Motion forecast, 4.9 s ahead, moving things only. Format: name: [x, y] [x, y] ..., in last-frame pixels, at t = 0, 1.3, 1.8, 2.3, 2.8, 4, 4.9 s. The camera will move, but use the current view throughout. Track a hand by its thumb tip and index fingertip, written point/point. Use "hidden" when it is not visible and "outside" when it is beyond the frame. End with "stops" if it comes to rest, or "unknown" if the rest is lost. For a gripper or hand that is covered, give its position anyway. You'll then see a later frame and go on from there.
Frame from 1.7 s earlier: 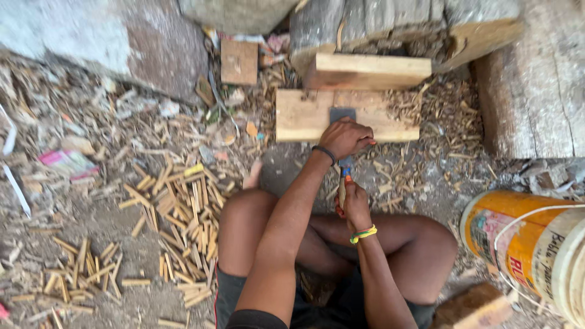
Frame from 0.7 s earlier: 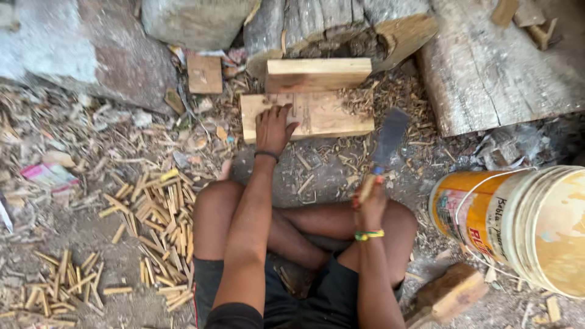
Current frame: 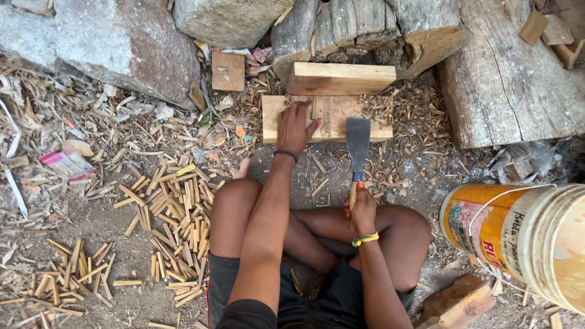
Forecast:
wide-bladed chisel with wooden handle: [356, 169] [336, 167] [347, 148] [424, 160] [371, 145] [360, 140] [368, 136]
thin wooden stick: [312, 108] [321, 107] [321, 107] [316, 102] [299, 103] hidden hidden
left hand: [321, 121]/[309, 101] [358, 140]/[355, 136] [354, 136]/[356, 127] [326, 121]/[312, 111] [291, 124]/[281, 122] [152, 243]/[145, 244] [178, 220]/[171, 220]
right hand: [363, 183]/[351, 195] [342, 179]/[333, 192] [355, 161]/[343, 170] [423, 174]/[403, 177] [372, 155]/[366, 165] [363, 147]/[355, 159] [371, 144]/[362, 155]

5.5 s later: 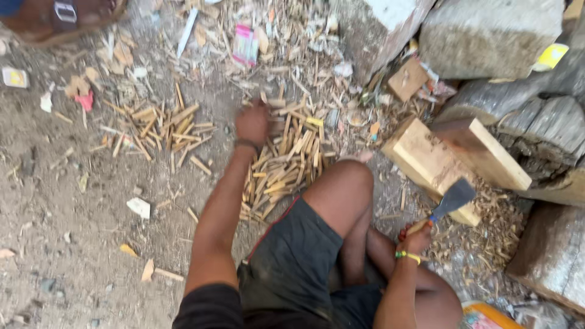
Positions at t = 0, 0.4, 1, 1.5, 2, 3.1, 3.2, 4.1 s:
wide-bladed chisel with wooden handle: [437, 214] [434, 211] [431, 209] [430, 209] [427, 208] [424, 211] [424, 212] [411, 212]
thin wooden stick: hidden hidden hidden hidden hidden [290, 131] [292, 125] [416, 173]
left hand: [271, 117]/[260, 105] [269, 150]/[263, 151] [271, 152]/[265, 144] [282, 125]/[275, 121] [275, 129]/[269, 124] [287, 136]/[286, 129] [293, 130]/[289, 123] [426, 170]/[422, 166]
right hand: [434, 220]/[416, 222] [430, 219]/[414, 219] [429, 218]/[413, 219] [427, 218]/[410, 220] [423, 219]/[407, 220] [420, 220]/[405, 221] [421, 221]/[405, 222] [404, 223]/[393, 221]

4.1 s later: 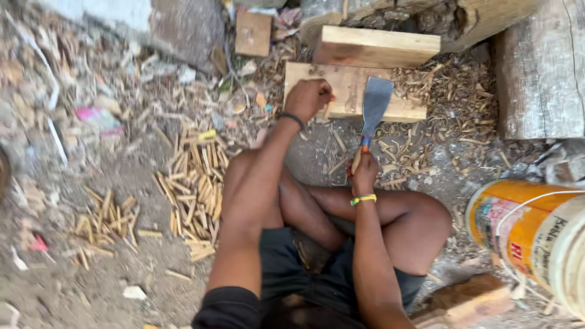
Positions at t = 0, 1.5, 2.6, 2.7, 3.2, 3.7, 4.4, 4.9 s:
wide-bladed chisel with wooden handle: [367, 135] [366, 151] [354, 153] [353, 152] [350, 152] [348, 151] [357, 139] [380, 126]
thin wooden stick: [327, 106] [342, 79] [339, 73] stops
left hand: [333, 97]/[328, 95] [340, 95]/[331, 86] [389, 148]/[390, 140] [389, 148]/[384, 145] [386, 139]/[375, 138] [382, 131]/[376, 130] [389, 108]/[386, 110] [351, 104]/[347, 100]
right hand: [366, 151]/[356, 156] [366, 165]/[355, 171] [364, 167]/[351, 172] [363, 164]/[350, 175] [359, 165]/[347, 173] [353, 165]/[341, 175] [354, 145]/[341, 160] [385, 143]/[364, 147]

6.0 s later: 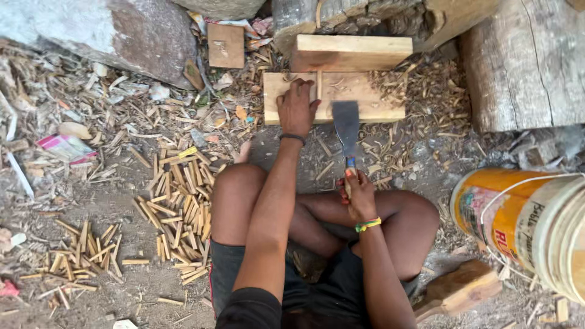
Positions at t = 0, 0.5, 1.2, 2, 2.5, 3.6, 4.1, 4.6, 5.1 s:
wide-bladed chisel with wooden handle: [349, 157] [338, 159] [333, 157] [334, 156] [331, 154] [334, 141] [331, 123] [331, 126] [395, 172]
left hand: [316, 101]/[308, 83] [360, 141]/[359, 116] [363, 146]/[350, 143] [360, 135]/[349, 136] [361, 135]/[350, 135] [364, 122]/[352, 124] [356, 112]/[356, 114] [361, 121]/[351, 118] [320, 117]/[317, 98]
right hand: [349, 171]/[346, 175] [346, 173]/[333, 176] [344, 171]/[332, 178] [344, 168]/[332, 179] [337, 167]/[326, 176] [337, 152]/[326, 160] [334, 139]/[324, 149] [340, 136]/[326, 146] [401, 185]/[380, 186]

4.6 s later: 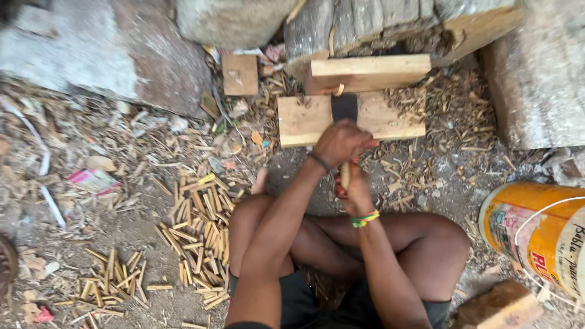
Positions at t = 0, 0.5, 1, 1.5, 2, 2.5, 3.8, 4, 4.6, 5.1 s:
wide-bladed chisel with wooden handle: [346, 150] [419, 195] [376, 193] [373, 189] [366, 189] [355, 190] [419, 159] [436, 176] [357, 179] [344, 177]
thin wooden stick: [339, 91] [330, 120] stops
left hand: [376, 145]/[365, 142] [333, 142]/[328, 124] [335, 132]/[335, 121] [337, 130]/[337, 117] [350, 138]/[336, 103] [386, 190]/[379, 176] [377, 176]/[372, 162] [364, 170]/[358, 156] [382, 167]/[378, 155] [373, 154]/[365, 153]
right hand: [357, 158]/[343, 169] [428, 209]/[404, 210] [384, 205]/[368, 211] [380, 203]/[368, 209] [373, 205]/[361, 212] [367, 202]/[353, 209] [419, 173]/[398, 175] [440, 191]/[415, 193] [364, 193]/[354, 202] [354, 188]/[343, 200]

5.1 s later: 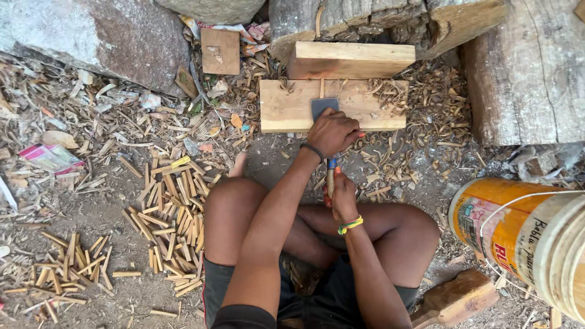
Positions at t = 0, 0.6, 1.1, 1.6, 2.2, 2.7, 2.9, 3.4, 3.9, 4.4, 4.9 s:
wide-bladed chisel with wooden handle: [330, 158] [334, 133] [399, 164] [380, 174] [366, 173] [352, 173] [345, 170] [345, 169] [339, 164] [341, 143] [359, 167]
left hand: [361, 135]/[353, 133] [361, 109]/[355, 111] [324, 115]/[317, 98] [330, 113]/[329, 97] [326, 111]/[327, 85] [381, 164]/[384, 134] [380, 163]/[365, 155] [379, 157]/[363, 154] [374, 154]/[363, 150] [375, 134]/[368, 129] [397, 165]/[380, 157]
right hand: [340, 169]/[328, 181] [339, 148]/[326, 160] [402, 178]/[380, 179] [383, 189]/[368, 195] [371, 188]/[357, 194] [357, 185]/[345, 194] [352, 182]/[341, 193] [353, 181]/[340, 192] [344, 179]/[333, 190] [348, 159]/[335, 174] [369, 181]/[355, 190]

